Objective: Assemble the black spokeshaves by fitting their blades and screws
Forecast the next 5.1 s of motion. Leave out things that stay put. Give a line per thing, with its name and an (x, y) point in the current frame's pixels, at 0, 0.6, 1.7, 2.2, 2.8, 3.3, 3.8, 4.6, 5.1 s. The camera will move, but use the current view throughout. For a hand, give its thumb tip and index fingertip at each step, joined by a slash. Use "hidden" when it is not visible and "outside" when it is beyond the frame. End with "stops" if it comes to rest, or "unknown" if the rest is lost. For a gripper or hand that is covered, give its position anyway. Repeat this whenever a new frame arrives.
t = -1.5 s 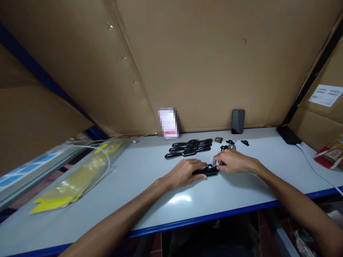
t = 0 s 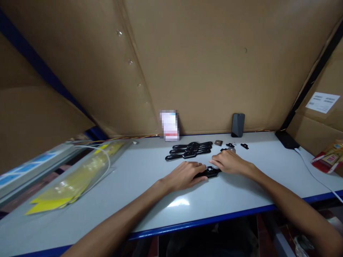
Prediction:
black spokeshave: (211, 172) (210, 172) (243, 163) (259, 152) (261, 151) stops
black spokeshave: (189, 154) (189, 154) (190, 153) (195, 159) (203, 167) (215, 179) (215, 179) stops
black cap iron: (224, 151) (224, 151) (224, 151) (224, 151) (224, 151) (224, 151) (221, 151) (220, 150) (215, 155)
black cap iron: (244, 146) (244, 146) (244, 146) (244, 146) (245, 145) (232, 146) hidden hidden hidden
left hand: (207, 176)/(201, 176) (191, 155)/(192, 154) (183, 158)/(188, 154) unknown
right hand: (212, 161)/(218, 168) (213, 161)/(218, 162) (251, 160)/(243, 161) (265, 148)/(259, 145) (244, 148)/(243, 145) (231, 147)/(228, 147) (220, 150)/(223, 147) (219, 149)/(221, 148) (216, 161)/(216, 155)

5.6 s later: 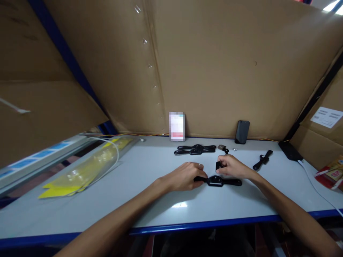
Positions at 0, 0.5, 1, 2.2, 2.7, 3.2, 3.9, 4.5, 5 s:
black cap iron: (219, 166) (215, 177) stops
steel spokeshave blade: (231, 164) (231, 164) (231, 164) (231, 164) (230, 165) (224, 167) (218, 168) (215, 172) (216, 175)
right hand: (217, 173)/(220, 169) (215, 174)/(218, 176) (221, 159)/(221, 163) (236, 156)/(237, 154) (232, 171)/(234, 164) (225, 167)/(221, 162) (220, 167)/(216, 166) (216, 171)/(217, 171) (221, 174)/(215, 176)

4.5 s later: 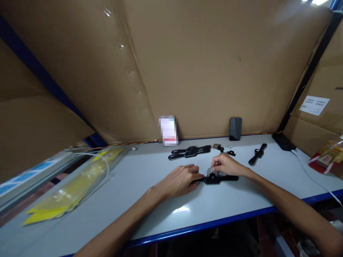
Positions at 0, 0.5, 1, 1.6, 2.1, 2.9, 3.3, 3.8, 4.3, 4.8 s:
left hand: (195, 180)/(204, 180) (195, 180)/(203, 180) (195, 179)/(204, 179) (197, 181)/(204, 179) (201, 180)/(204, 180) (201, 175)/(204, 173) (237, 248)/(267, 252) unknown
right hand: (213, 171)/(213, 171) (217, 173)/(212, 175) (218, 173)/(213, 175) (215, 174)/(212, 174) (217, 181)/(211, 175) (219, 151)/(222, 158) (226, 152)/(225, 154) (222, 160)/(220, 160) (225, 160)/(223, 162) (223, 161)/(220, 163)

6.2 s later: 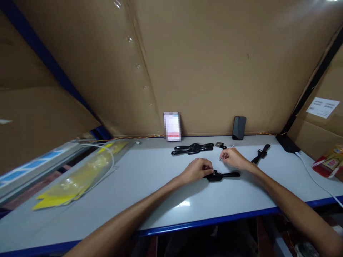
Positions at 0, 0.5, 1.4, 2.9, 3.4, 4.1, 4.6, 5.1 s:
small silver thumb screw: (221, 160) (225, 157) (221, 164) (223, 174) (215, 171) (214, 170) (213, 170) hidden
left hand: (212, 171)/(211, 174) (213, 170)/(210, 174) (211, 170)/(209, 173) (211, 171)/(209, 173) (211, 170)/(209, 173) (208, 168)/(210, 172) (205, 177)/(201, 177) (206, 177)/(201, 177)
right hand: (225, 160)/(220, 160) (228, 160)/(225, 162) (223, 166)/(220, 165) (227, 176)/(226, 177) (216, 169)/(216, 170) (214, 170)/(217, 171) (213, 168)/(217, 171) (215, 166)/(218, 171)

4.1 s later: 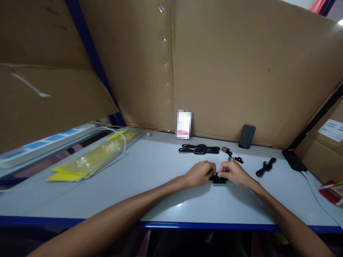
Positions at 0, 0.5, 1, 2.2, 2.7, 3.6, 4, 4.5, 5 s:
left hand: (212, 172)/(213, 177) (208, 181)/(204, 180) (209, 181)/(204, 181) (215, 184)/(206, 182) (215, 183)/(205, 181) (214, 184)/(204, 183) (213, 184)/(204, 183) (215, 184)/(204, 183) (213, 183)/(209, 177)
right hand: (218, 176)/(220, 177) (217, 173)/(221, 177) (219, 172)/(220, 177) (219, 174)/(221, 178) (221, 175)/(220, 175) (220, 177)/(225, 185) (220, 177)/(224, 185) (219, 174)/(226, 183) (227, 176)/(220, 173)

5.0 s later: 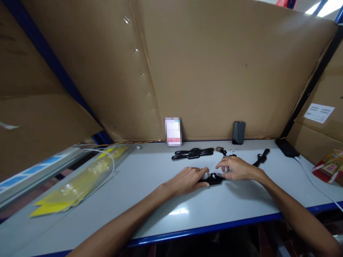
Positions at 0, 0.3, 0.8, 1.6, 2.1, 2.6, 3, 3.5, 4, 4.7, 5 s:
right hand: (223, 175)/(217, 173) (226, 180)/(220, 180) (226, 180)/(219, 179) (224, 175)/(217, 178) (222, 175)/(211, 176) (226, 174)/(222, 179) (224, 174)/(220, 179) (223, 173)/(215, 176) (222, 173)/(213, 176) (213, 177)/(216, 176) (212, 175)/(214, 173)

